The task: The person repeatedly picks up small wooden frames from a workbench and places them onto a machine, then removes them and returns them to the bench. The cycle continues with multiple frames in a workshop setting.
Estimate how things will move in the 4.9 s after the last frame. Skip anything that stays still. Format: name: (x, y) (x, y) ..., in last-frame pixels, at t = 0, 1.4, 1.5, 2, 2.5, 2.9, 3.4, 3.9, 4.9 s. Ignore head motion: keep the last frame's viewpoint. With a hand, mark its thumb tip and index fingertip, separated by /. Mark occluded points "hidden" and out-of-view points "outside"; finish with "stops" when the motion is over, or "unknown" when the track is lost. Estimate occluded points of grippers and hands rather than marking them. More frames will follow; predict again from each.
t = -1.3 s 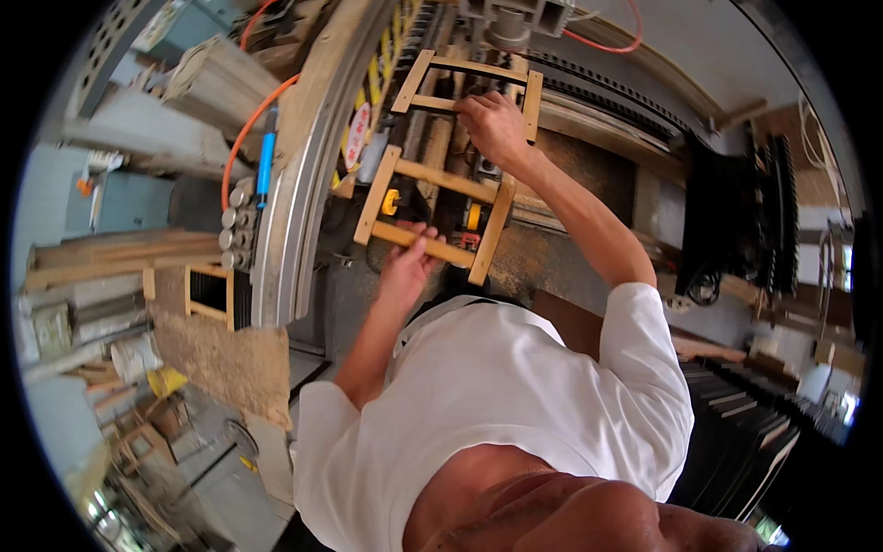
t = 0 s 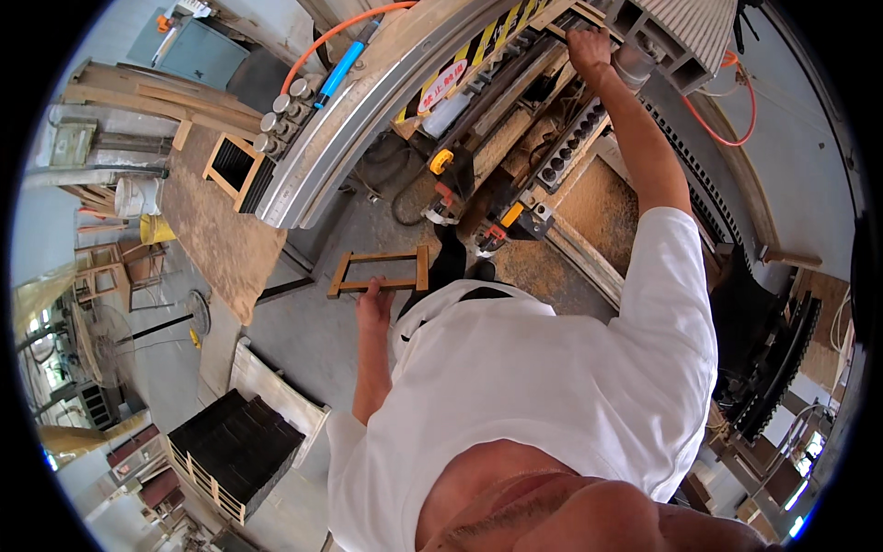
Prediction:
small wooden frame: (381, 272) (230, 173) (232, 167) (222, 163) (234, 160) stops
small wooden frame: (573, 22) hidden hidden hidden (585, 16) (585, 16) (585, 16) (571, 23) (433, 239)
small wooden frame: hidden hidden hidden hidden hidden (698, 545) (712, 539) (696, 318) (569, 60)
left hand: (373, 280)/(377, 277) (245, 172)/(247, 177) (252, 165)/(248, 175) (287, 167)/(276, 153) (351, 171)/(345, 159) (463, 190)/(467, 181) (544, 71)/(542, 66) (576, 30)/(573, 42) (415, 267)/(420, 254)
right hand: (578, 41)/(574, 40) (496, 227)/(499, 219) (497, 240)/(499, 231) (493, 256)/(498, 246) (644, 393)/(659, 393) outside outside (655, 360)/(670, 350) (556, 75)/(549, 62)

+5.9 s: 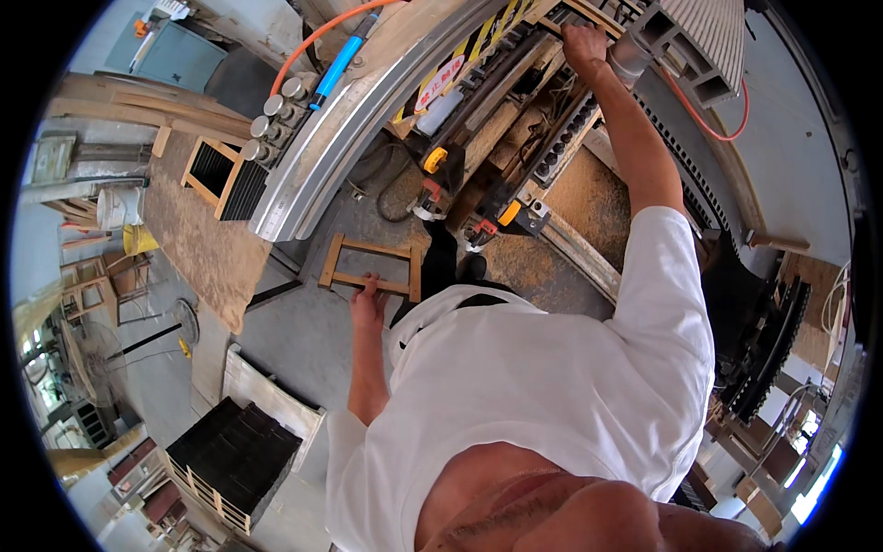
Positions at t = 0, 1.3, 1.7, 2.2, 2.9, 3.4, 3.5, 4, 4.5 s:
small wooden frame: (371, 268) (217, 169) (198, 176) (216, 154) stops
small wooden frame: (579, 19) hidden hidden hidden (582, 3) (591, 1) (591, 9) (536, 107) (429, 226)
small wooden frame: hidden hidden hidden hidden (719, 505) (773, 403) (763, 382) (627, 171) (550, 60)
left hand: (372, 279)/(369, 272) (229, 167)/(223, 172) (269, 168)/(257, 153) (300, 145)/(285, 133) (496, 120)/(497, 110) (577, 11)/(566, 23) (587, 11)/(575, 24) (522, 125)/(530, 121) (402, 248)/(411, 236)
right hand: (570, 36)/(566, 33) (496, 239)/(499, 230) (484, 256)/(487, 247) (607, 336)/(620, 330) (699, 525)/(711, 523) (733, 442)/(747, 434) (726, 423)/(740, 416) (612, 198)/(617, 189) (537, 79)/(532, 69)

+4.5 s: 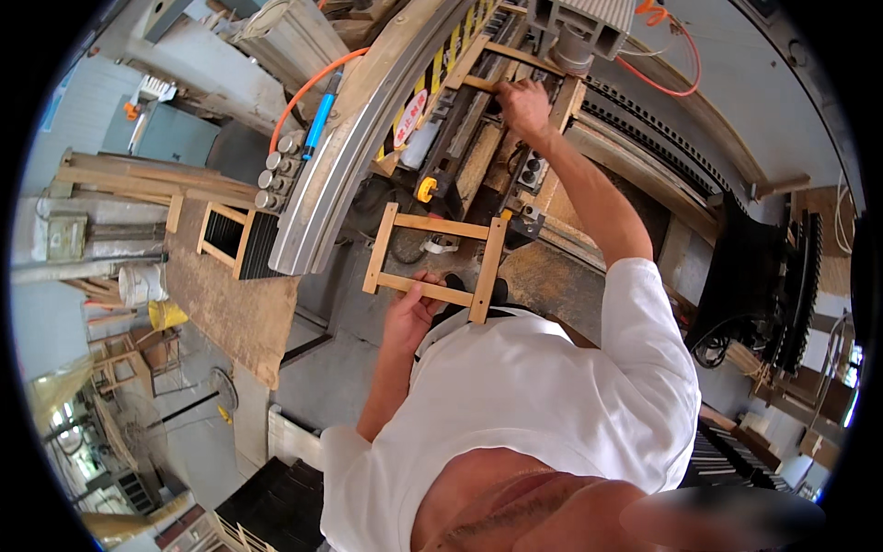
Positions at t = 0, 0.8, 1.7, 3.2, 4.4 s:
small wooden frame: (435, 259) (397, 311) (371, 319) (223, 240) (223, 240)
small wooden frame: (513, 77) (517, 33) (532, 30) hidden (543, 24)
left hand: (417, 285)/(424, 273) (390, 322)/(396, 316) (380, 331)/(375, 326) (340, 235)/(336, 228) (511, 121)/(513, 119)
right hand: (506, 99)/(499, 90) (527, 54)/(522, 49) (530, 50)/(528, 43) (489, 281)/(492, 265) (730, 517)/(744, 510)

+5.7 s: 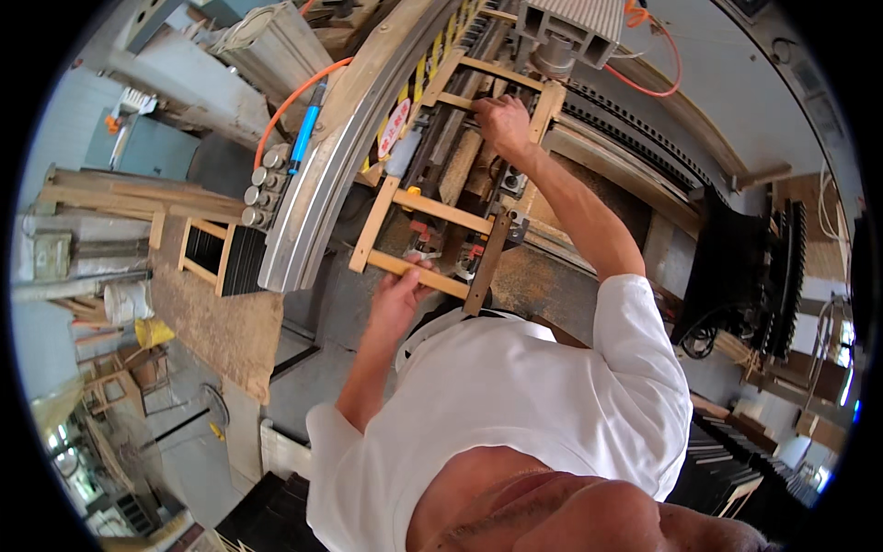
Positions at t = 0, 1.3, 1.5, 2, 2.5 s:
small wooden frame: (430, 243) (373, 322) (349, 329) (222, 312) (224, 241)
small wooden frame: (493, 94) (508, 31) (507, 32) (512, 56) hidden
left hand: (415, 271)/(418, 257) (373, 331)/(371, 327) (355, 340)/(348, 333) (221, 330)/(223, 323) (222, 248)/(221, 253)
right hand: (486, 118)/(478, 106) (508, 52)/(498, 46) (512, 52)/(508, 49) (483, 116)/(477, 104) (479, 273)/(480, 263)

